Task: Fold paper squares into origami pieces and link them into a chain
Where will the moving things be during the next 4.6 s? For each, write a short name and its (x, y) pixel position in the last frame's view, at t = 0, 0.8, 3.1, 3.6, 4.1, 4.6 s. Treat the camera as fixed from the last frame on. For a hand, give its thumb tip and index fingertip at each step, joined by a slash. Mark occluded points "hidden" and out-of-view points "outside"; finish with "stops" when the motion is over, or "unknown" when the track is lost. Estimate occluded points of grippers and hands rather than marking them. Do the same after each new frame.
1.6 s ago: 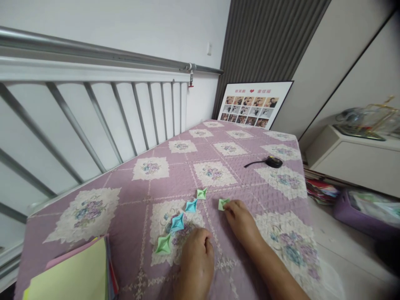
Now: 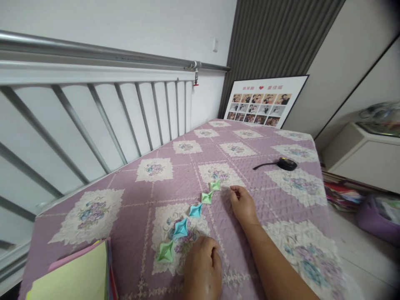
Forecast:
pale yellow paper square: (74, 277) (74, 277) outside outside outside outside
left hand: (210, 253)/(219, 251) (211, 252)/(219, 252) outside outside outside outside
right hand: (233, 192)/(230, 187) (226, 193)/(227, 183) outside outside outside outside

